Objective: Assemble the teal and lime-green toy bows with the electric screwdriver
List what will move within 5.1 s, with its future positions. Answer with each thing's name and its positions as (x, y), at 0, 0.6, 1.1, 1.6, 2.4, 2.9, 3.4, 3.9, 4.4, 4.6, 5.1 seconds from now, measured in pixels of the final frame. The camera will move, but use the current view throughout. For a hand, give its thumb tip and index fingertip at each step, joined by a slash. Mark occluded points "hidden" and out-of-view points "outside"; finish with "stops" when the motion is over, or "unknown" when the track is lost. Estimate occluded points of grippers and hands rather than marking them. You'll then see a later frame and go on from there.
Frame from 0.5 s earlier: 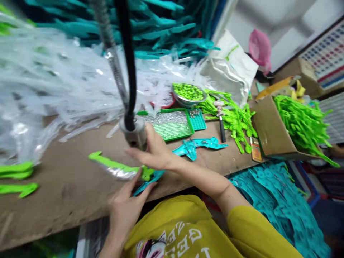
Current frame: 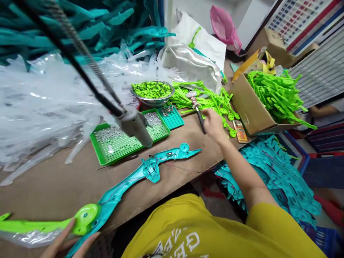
teal toy bow body with wires and green limb: (160, 159) (148, 170) (147, 171) (145, 177) (146, 176) (146, 176) (146, 176) (144, 178) (148, 180) (145, 180) (134, 184)
lime-green bow limb base half: hidden (206, 133) (182, 139) (186, 145) (187, 144) (187, 144) (187, 144) (187, 144) (195, 146) (196, 149) (193, 156)
right hand: (205, 120)/(200, 114) (210, 125)/(210, 124) (183, 140)/(188, 138) (188, 146)/(196, 150) (215, 178)/(216, 181) (193, 167)/(190, 159) (186, 157)/(181, 148) (185, 144)/(184, 136) (193, 147)/(190, 143) (195, 150)/(192, 147) (193, 157)/(185, 155)

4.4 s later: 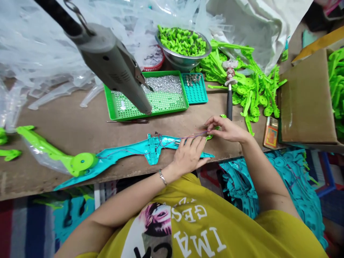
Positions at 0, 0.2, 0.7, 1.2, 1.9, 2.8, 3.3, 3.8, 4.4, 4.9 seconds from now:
teal toy bow body with wires and green limb: (152, 148) (150, 147) (139, 147) stops
lime-green bow limb base half: (212, 134) (212, 138) (206, 144) (206, 144) (204, 145) (204, 148) (203, 147) (205, 145) (206, 145) (208, 142)
left hand: (209, 156)/(205, 137) (205, 161)/(204, 141) (198, 169)/(199, 149) (202, 170)/(203, 153) (202, 171)/(204, 147) (198, 161)/(198, 151) (195, 146)/(196, 131) (191, 165)/(197, 155) (191, 140)/(192, 144) (200, 147)/(203, 146)
right hand: (208, 133)/(206, 127) (209, 137)/(207, 132) (204, 143)/(197, 138) (205, 143)/(198, 140) (205, 143)/(196, 139) (203, 142)/(204, 140) (197, 148)/(196, 145) (210, 148)/(210, 149) (207, 148)/(203, 150) (210, 143)/(209, 145)

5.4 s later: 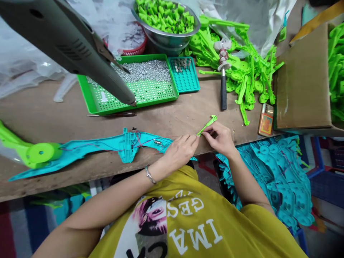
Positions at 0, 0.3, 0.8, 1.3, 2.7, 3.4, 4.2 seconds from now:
right hand: (205, 132)/(204, 134) (209, 127)/(208, 129) (211, 126)/(208, 127) (212, 127)/(209, 126) (210, 130)/(210, 128) (210, 127)/(210, 126) (211, 126)/(209, 127)

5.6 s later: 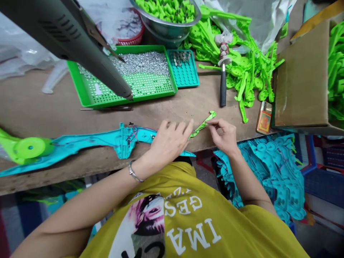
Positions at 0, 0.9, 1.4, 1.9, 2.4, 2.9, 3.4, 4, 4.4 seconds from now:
lime-green bow limb base half: (199, 128) (193, 135) (193, 135) (192, 135) (192, 136) (191, 136) (197, 131) (191, 134) (197, 130)
left hand: (187, 138)/(193, 123) (186, 149)/(187, 147) (185, 150)/(186, 149) (185, 148)/(186, 144) (182, 146)/(182, 148) (181, 139)/(180, 142) (176, 149)/(179, 148) (167, 141)/(168, 144) (166, 141)/(167, 146)
right hand: (210, 126)/(206, 125) (195, 131)/(192, 131) (193, 130)/(193, 132) (192, 132)/(192, 132) (190, 133)/(192, 133) (191, 134)/(192, 134) (193, 135)/(183, 141) (193, 137)/(183, 141) (181, 146)/(173, 142)

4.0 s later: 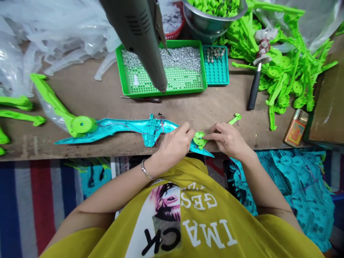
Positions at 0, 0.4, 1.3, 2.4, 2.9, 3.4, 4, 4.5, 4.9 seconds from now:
lime-green bow limb base half: (212, 133) (220, 130) (221, 130) (213, 135) (216, 133) stops
translucent white plastic blade: hidden hidden hidden hidden (35, 93) (176, 164) (235, 136) (228, 135) (227, 135)
left hand: (189, 136)/(189, 139) (188, 136)/(187, 140) (185, 130)/(184, 128) (105, 75)/(96, 64) (33, 73)/(45, 67) unknown
right hand: (215, 136)/(204, 138) (202, 144)/(194, 138) (198, 144)/(187, 136) (210, 124)/(205, 124) (206, 129)/(201, 130) (188, 174)/(180, 164) (238, 134)/(239, 135) (228, 133)/(230, 134) (225, 133)/(229, 134)

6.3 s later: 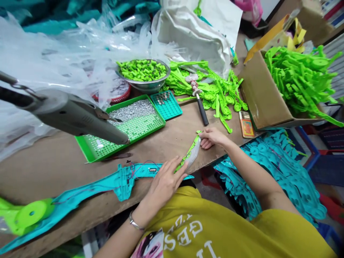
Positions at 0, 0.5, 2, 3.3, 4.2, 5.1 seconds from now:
lime-green bow limb cover half: hidden hidden (178, 149) (193, 150) stops
left hand: (185, 174)/(187, 163) (187, 177)/(190, 163) (176, 173)/(189, 164) (189, 171)/(188, 157) (187, 170)/(187, 154) (187, 177)/(189, 154)
right hand: (192, 133)/(200, 136) (291, 92)/(297, 87) unknown

